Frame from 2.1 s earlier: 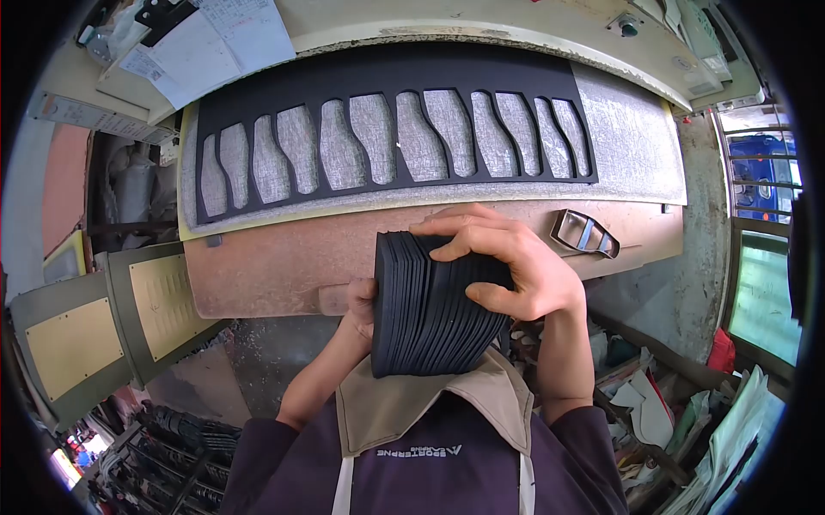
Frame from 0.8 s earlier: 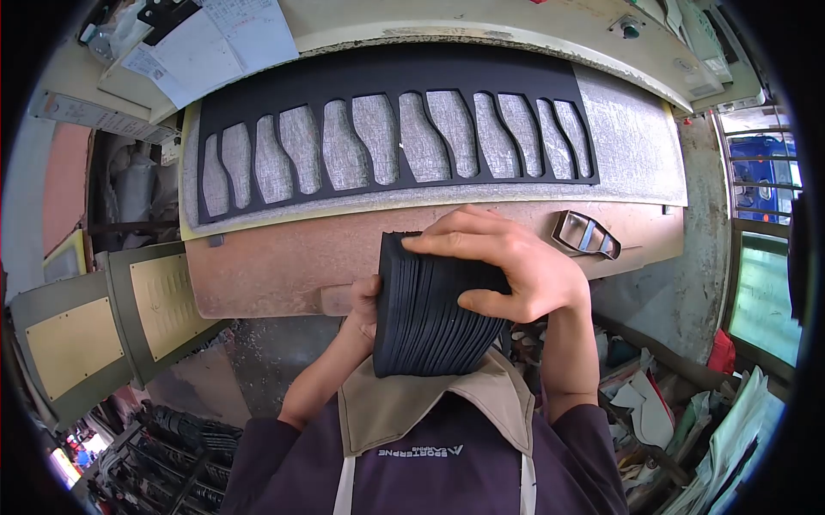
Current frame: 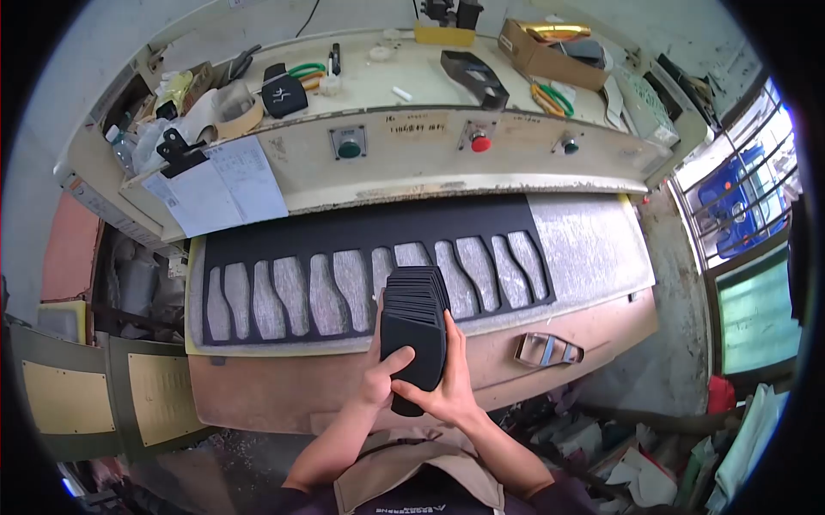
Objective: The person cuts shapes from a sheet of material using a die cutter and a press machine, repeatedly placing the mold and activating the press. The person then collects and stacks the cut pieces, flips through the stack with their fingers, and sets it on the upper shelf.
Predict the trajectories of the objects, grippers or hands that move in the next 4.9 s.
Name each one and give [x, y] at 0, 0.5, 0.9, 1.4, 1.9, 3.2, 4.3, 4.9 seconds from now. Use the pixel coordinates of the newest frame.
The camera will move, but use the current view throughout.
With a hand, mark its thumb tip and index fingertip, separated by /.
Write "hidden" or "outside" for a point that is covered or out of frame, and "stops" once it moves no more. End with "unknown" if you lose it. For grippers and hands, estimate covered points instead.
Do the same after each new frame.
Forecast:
stack of black cut insole pieces: [414, 335] [416, 295] [406, 312] [449, 266] [417, 388] [433, 421] stops
left hand: [410, 354]/[403, 306] [401, 315]/[407, 275] [395, 327]/[402, 289] [444, 287]/[429, 242] [365, 386]/[396, 362] [413, 411]/[415, 386] [385, 419]/[404, 402] [382, 423]/[409, 400]
right hand: [394, 385]/[446, 315] [415, 353]/[456, 279] [408, 372]/[449, 299] [439, 334]/[476, 267] [455, 369]/[454, 321] [487, 419]/[467, 377] [486, 425]/[470, 401] [477, 424]/[446, 395]

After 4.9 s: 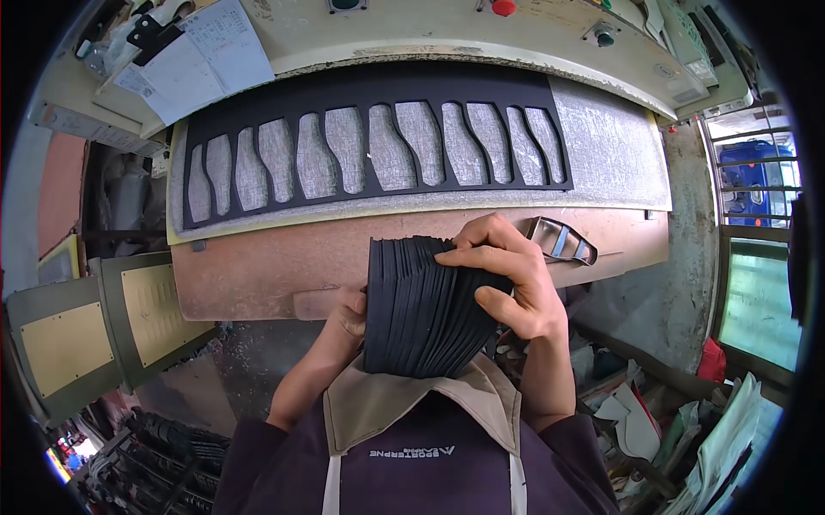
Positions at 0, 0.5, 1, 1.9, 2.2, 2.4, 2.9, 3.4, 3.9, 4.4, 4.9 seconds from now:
stack of black cut insole pieces: [427, 306] [428, 308] [426, 308] [426, 310] [427, 312] [426, 313] [422, 317] [398, 261] [520, 184] [584, 158] [585, 161]
left hand: [370, 306]/[403, 280] [368, 310]/[410, 279] [363, 309]/[409, 271] [368, 309]/[412, 274] [370, 310]/[416, 275] [371, 311]/[417, 277] [374, 312]/[423, 268] [368, 280]/[384, 233] [541, 169]/[523, 122] [607, 159]/[598, 115] [610, 162]/[604, 121]
right hand: [484, 311]/[448, 268] [485, 308]/[456, 274] [482, 310]/[453, 277] [480, 314]/[429, 277] [475, 308]/[431, 279] [471, 311]/[433, 283] [452, 311]/[400, 273] [425, 310]/[463, 225] [527, 241]/[577, 173] [601, 191]/[624, 144] [599, 184]/[632, 153]

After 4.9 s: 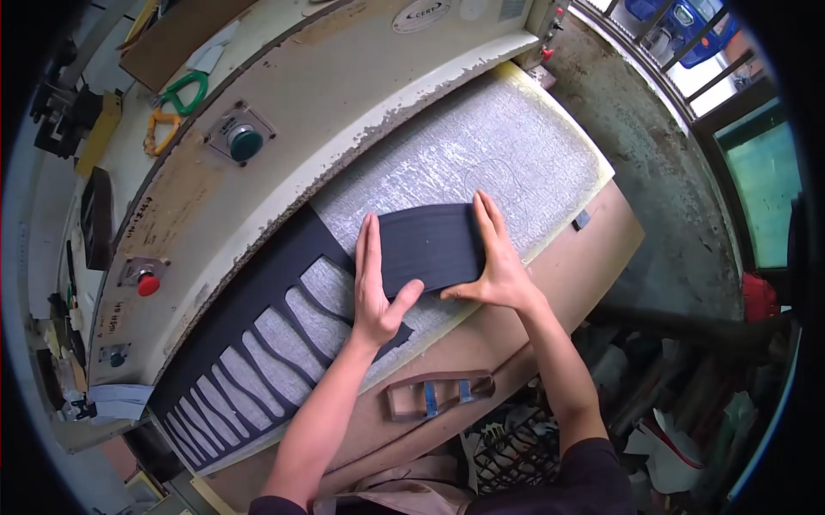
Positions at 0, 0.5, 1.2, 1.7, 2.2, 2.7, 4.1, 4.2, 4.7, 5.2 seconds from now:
stack of black cut insole pieces: [429, 247] [432, 253] [408, 293] [78, 313] [70, 279] stops
metal sole-shaped cutting die: [438, 395] [438, 395] [438, 395] [438, 395] [438, 395] [428, 389] [293, 375] [293, 375] [293, 375] [304, 368]
black sheet with cut-outs: [264, 341] [264, 341] [264, 341] [264, 341] [264, 341] [260, 346] [268, 407] [275, 400] [271, 391] [258, 400]
left hand: [419, 283]/[378, 220] [432, 287]/[383, 220] [372, 353]/[338, 258] [25, 318]/[33, 252] [98, 336]/[77, 318] [267, 448]/[246, 435] [299, 511]/[281, 502] [261, 507]/[248, 502] [204, 473]/[189, 466] [205, 473]/[194, 472]
right hand: [445, 294]/[473, 199] [444, 296]/[471, 209] [452, 343]/[459, 241] [70, 389]/[92, 337] [41, 307]/[85, 286] [442, 416]/[417, 377] [362, 364]/[339, 344] [409, 337]/[412, 316] [452, 296]/[462, 283] [351, 333]/[358, 320]

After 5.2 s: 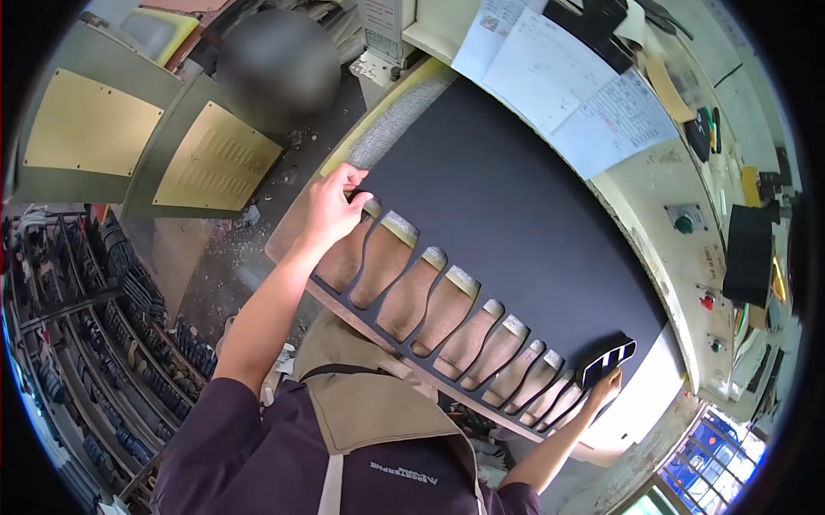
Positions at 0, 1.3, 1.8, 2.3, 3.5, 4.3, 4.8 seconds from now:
metal sole-shaped cutting die: [607, 362] [403, 154] [415, 152] [417, 115] hidden [402, 145] [394, 219]
black sheet with cut-outs: [490, 257] [514, 262] stops
sliding wooden press table with cutting pad: [477, 315] [477, 315] [477, 315] [487, 264] [542, 244] [456, 321] [456, 321]
left hand: [363, 197]/[360, 177] [372, 192]/[378, 156] [374, 187]/[385, 152] [329, 171]/[311, 140] [374, 118]/[346, 96] [377, 211]/[349, 165] [358, 272]/[320, 170]
right hand: [607, 369]/[607, 365] [434, 181]/[441, 159] [434, 176]/[440, 153] [544, 214]/[576, 200] [494, 282]/[514, 247] [363, 204]/[364, 159] [377, 259]/[400, 225]

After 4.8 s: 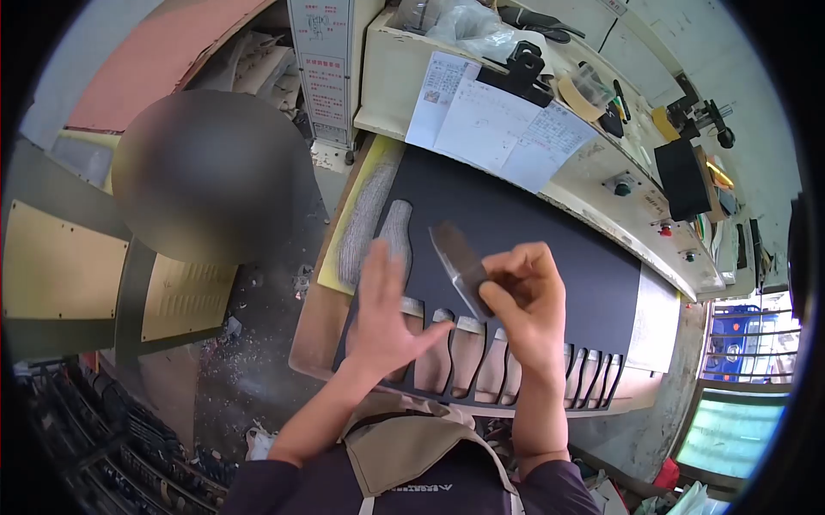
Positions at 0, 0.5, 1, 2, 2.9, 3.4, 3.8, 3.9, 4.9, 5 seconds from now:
metal sole-shaped cutting die: [462, 270] [518, 424] [506, 424] [436, 247] [435, 198] hidden hidden hidden [416, 243] [427, 240]
sliding wooden press table with cutting pad: [477, 335] [477, 335] [477, 335] [477, 335] [511, 294] [532, 275] [529, 273] [530, 274] [487, 341] [487, 341]
black cut insole piece: hidden hidden [484, 420] [389, 366] stops
left hand: [448, 318]/[403, 254] [526, 441]/[545, 389] [508, 441]/[516, 392] [416, 296]/[414, 257] [366, 256]/[339, 227] [354, 213]/[330, 201] [350, 213]/[323, 198] [351, 213]/[325, 198] [387, 220]/[403, 196] [383, 228]/[405, 200]
right hand: [487, 294]/[499, 268] [506, 431]/[509, 388] [487, 452]/[481, 414] [447, 258]/[457, 234] [599, 207]/[624, 195] [495, 300]/[506, 279] [490, 305]/[505, 280] [486, 305]/[505, 278] [412, 233]/[429, 218] [421, 243]/[442, 229]

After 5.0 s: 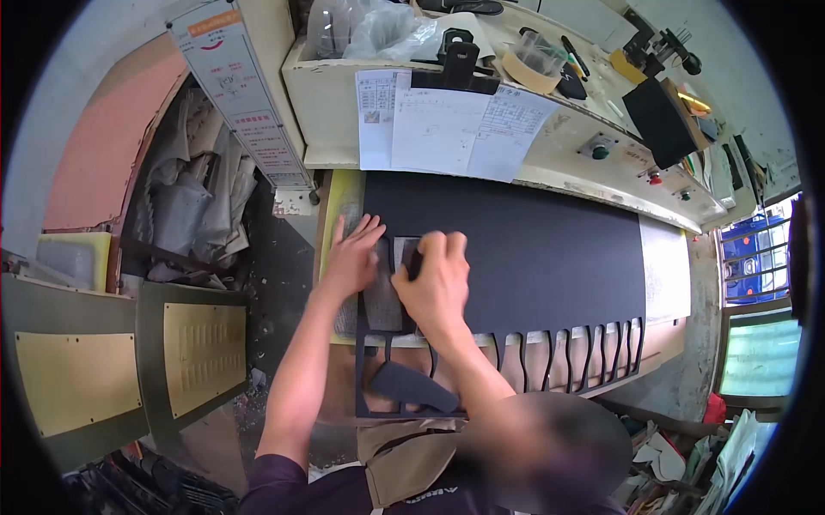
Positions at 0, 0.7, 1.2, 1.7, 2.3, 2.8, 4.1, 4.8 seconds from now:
metal sole-shaped cutting die: [414, 264] [541, 426] [528, 431] [490, 304] [455, 281] [449, 265] hidden hidden
sliding wooden press table with cutting pad: [500, 337] [500, 337] [500, 337] [500, 337] [500, 337] [500, 337] [540, 288] [533, 339]
black cut insole piece: hidden [514, 404] [505, 428] [428, 393] stops
left hand: [369, 259]/[382, 226] [546, 458]/[559, 400] [537, 457]/[530, 422] [425, 373]/[397, 353] [442, 328]/[430, 292] [439, 314]/[430, 274] [529, 312]/[521, 310] [520, 345]/[512, 333]
right hand: [407, 271]/[423, 253] [526, 434]/[529, 401] [516, 458]/[505, 431] [484, 295]/[481, 291] [472, 290]/[470, 271] [473, 269]/[471, 250] [531, 326]/[537, 304] [530, 352]/[536, 332]

